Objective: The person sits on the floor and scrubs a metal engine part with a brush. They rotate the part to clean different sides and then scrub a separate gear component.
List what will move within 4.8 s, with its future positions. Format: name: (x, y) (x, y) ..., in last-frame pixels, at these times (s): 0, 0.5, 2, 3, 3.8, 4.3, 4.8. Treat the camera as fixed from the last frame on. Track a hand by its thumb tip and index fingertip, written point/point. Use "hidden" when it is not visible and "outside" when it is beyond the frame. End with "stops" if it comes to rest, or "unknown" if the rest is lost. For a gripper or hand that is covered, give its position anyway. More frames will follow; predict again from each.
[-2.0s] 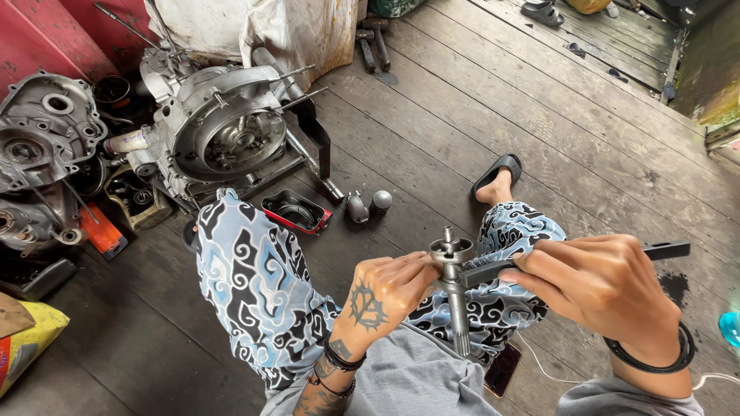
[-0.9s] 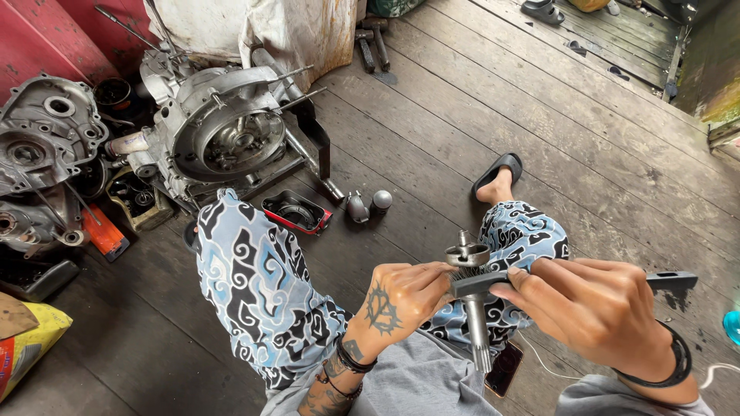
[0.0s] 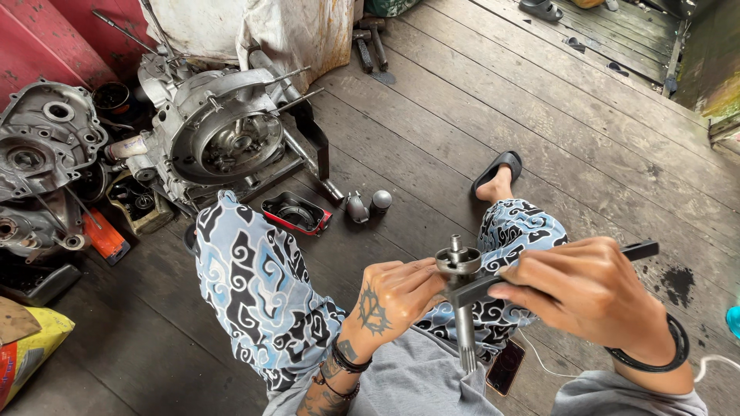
metal shaft with toothed sector gear: (460, 291) (445, 312) (413, 263) (432, 270) (411, 259) (404, 255) (403, 253)
black-handled wire brush: (549, 272) (579, 253) (472, 294) (486, 281) (472, 288) (465, 295) (465, 290)
left hand: (450, 287)/(442, 286) (443, 297)/(463, 289) (405, 283)/(407, 269) (438, 264)/(422, 292) (412, 279)/(398, 288) (397, 275)/(405, 269) (401, 269)/(395, 287)
right hand: (491, 295)/(518, 285) (576, 264)/(567, 241) (453, 287)/(458, 271) (471, 283)/(467, 265) (463, 290)/(455, 273) (460, 300)/(450, 287) (459, 296)/(451, 280)

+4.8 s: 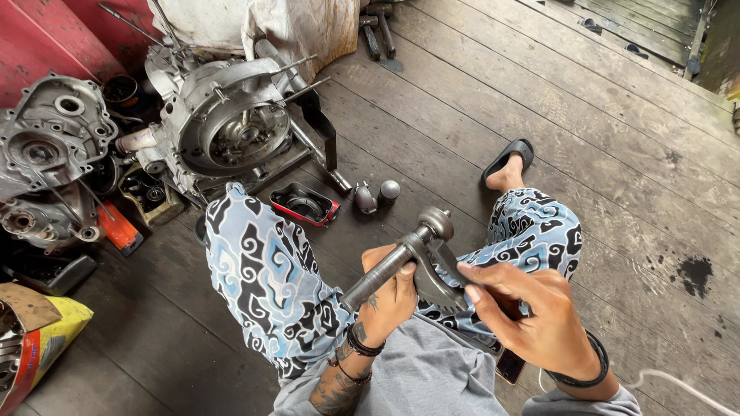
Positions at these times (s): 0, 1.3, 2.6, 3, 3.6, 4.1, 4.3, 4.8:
metal shaft with toothed sector gear: (413, 246) (440, 260) (452, 268) (455, 268) (456, 263) (451, 257) (445, 254) (414, 243)
black-handled wire brush: (476, 284) (492, 279) (521, 226) (536, 237) (573, 218) (545, 221) (550, 222) (535, 217)
left hand: (411, 263)/(405, 280) (438, 264)/(417, 283) (453, 283)/(416, 284) (454, 281)/(412, 288) (458, 274)/(414, 285) (453, 273)/(411, 279) (450, 272)/(410, 277) (404, 262)/(393, 255)
right hand: (471, 290)/(462, 274) (480, 275)/(477, 255) (484, 240)/(484, 226) (482, 246)/(481, 241) (506, 227)/(496, 224) (491, 230)/(484, 223) (500, 230)/(496, 224) (532, 234)/(511, 216)

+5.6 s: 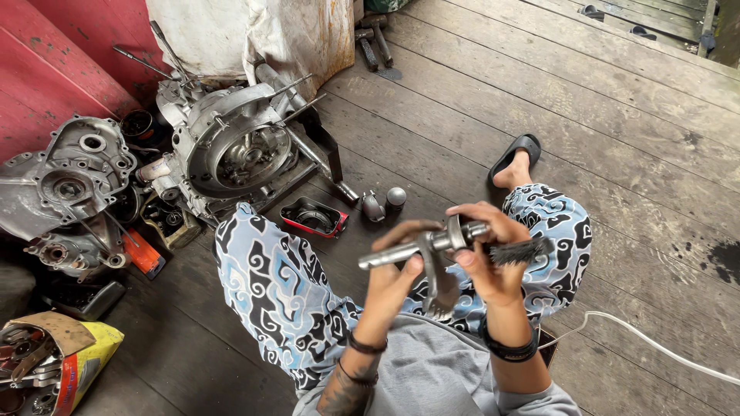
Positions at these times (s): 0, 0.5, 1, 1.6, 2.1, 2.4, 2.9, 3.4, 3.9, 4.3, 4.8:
metal shaft with toothed sector gear: (429, 245) (439, 273) (430, 274) (412, 282) (418, 219) (411, 182) (399, 169) (394, 142) (392, 134) (393, 132) (386, 117)
black-handled wire brush: (515, 251) (456, 216) (483, 250) (498, 237) (490, 153) (478, 113) (451, 88) (447, 81) (453, 76) (454, 67) (454, 59)
left hand: (425, 255)/(440, 226) (418, 245)/(427, 240) (409, 251)/(445, 259) (389, 236)/(441, 235) (382, 170)/(425, 180) (378, 142)/(395, 156) (378, 150)/(391, 144) (381, 128)/(381, 113) (403, 149)/(373, 124) (400, 151)/(372, 126) (407, 126)/(387, 115)
right hand: (457, 252)/(452, 210) (424, 257)/(423, 197) (465, 263)/(461, 256) (478, 245)/(479, 242) (435, 196)/(459, 164) (418, 143)/(445, 128) (407, 119)/(431, 103) (407, 104)/(430, 95) (414, 96)/(436, 87) (412, 89)/(434, 80) (412, 78)/(435, 74)

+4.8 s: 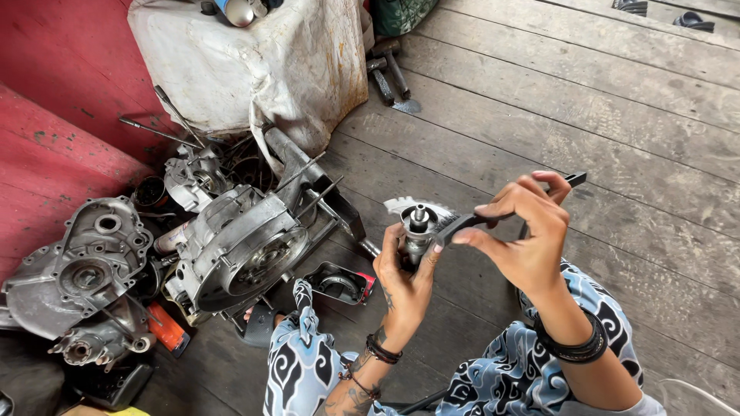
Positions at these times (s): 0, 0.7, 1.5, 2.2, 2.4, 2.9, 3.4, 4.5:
metal shaft with toothed sector gear: (416, 233) (409, 229) (401, 228) (403, 226) (404, 226) (405, 223) (404, 220) (423, 227)
black-handled wire brush: (509, 208) (504, 210) (510, 215) (519, 215) (520, 215) (500, 218) (510, 217) (528, 200)
left hand: (443, 246)/(418, 231) (427, 242)/(411, 230) (426, 238)/(401, 224) (424, 241)/(403, 224) (420, 243)/(401, 224) (421, 244)/(403, 230) (416, 239)/(401, 225) (420, 244)/(416, 221)
right hand: (453, 235)/(482, 218) (445, 239)/(475, 220) (444, 237)/(477, 223) (451, 243)/(487, 224) (446, 247)/(482, 228) (432, 248)/(466, 226) (436, 245)/(472, 231) (450, 222)/(490, 216)

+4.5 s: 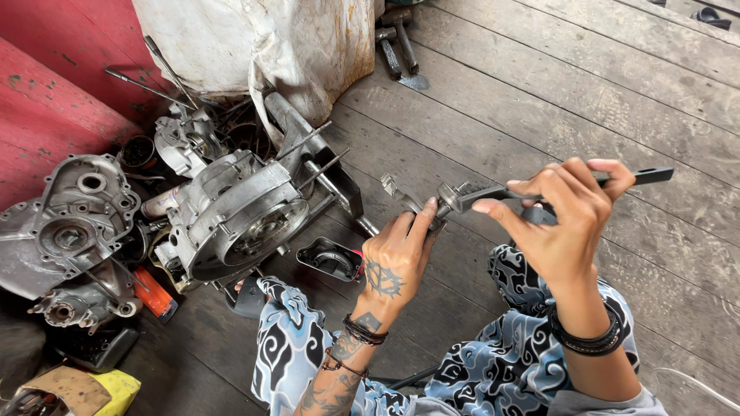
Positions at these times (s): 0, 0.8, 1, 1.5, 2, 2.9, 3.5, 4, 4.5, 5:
metal shaft with toothed sector gear: (437, 208) (430, 204) (428, 207) (434, 245) (449, 256) (420, 270) (434, 263) (431, 245) (440, 246) (439, 242)
black-handled wire brush: (558, 186) (502, 224) (481, 234) (536, 182) (493, 215) (496, 212) (510, 215) (506, 209) (518, 198) (519, 201)
left hand: (432, 225)/(431, 201) (432, 223)/(425, 201) (431, 224)/(425, 206) (449, 256)/(439, 238) (422, 237)/(433, 249) (404, 244)/(420, 244) (412, 234)/(436, 233) (406, 225)/(428, 211) (412, 226)/(438, 222) (411, 224)/(426, 235)
right hand: (472, 204)/(514, 201) (465, 213)/(484, 218) (453, 226)/(472, 234) (523, 174)/(514, 183) (481, 208)/(466, 212) (476, 237)/(474, 222) (475, 243)/(478, 226) (466, 229)/(478, 217) (477, 219)/(489, 205) (475, 225)/(486, 213)

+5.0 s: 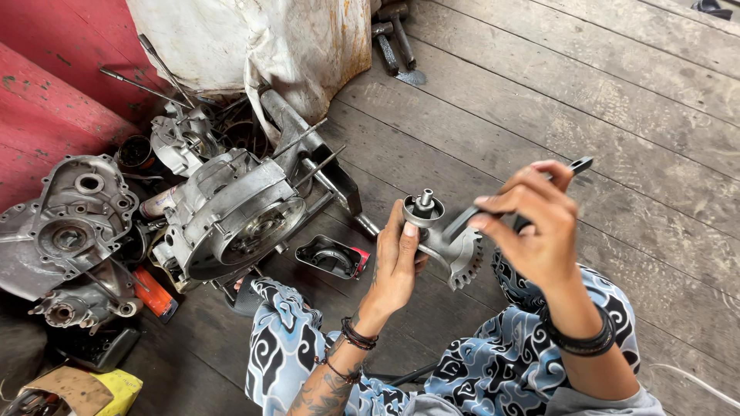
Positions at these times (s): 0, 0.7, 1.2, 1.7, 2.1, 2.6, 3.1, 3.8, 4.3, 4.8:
metal shaft with toothed sector gear: (435, 238) (432, 236) (424, 226) (425, 227) (427, 219) (421, 213) stops
black-handled wire brush: (515, 196) (507, 201) (496, 210) (496, 212) (504, 205) (505, 205) (509, 204) (510, 203) (527, 195) (529, 197)
left hand: (406, 220)/(422, 231) (415, 222)/(408, 210) (403, 220)/(410, 218) (408, 227)/(416, 215) (406, 226)/(421, 230) (427, 228)/(421, 210) (436, 231)/(417, 207) (430, 230)/(411, 203) stops
right hand: (470, 221)/(482, 209) (461, 225)/(472, 214) (449, 230)/(462, 219) (450, 231)/(462, 222) (455, 220)/(468, 212) (451, 220)/(467, 211) (455, 222)/(469, 213) (457, 223)/(471, 213) (474, 210)/(487, 201) (470, 211)/(484, 203)

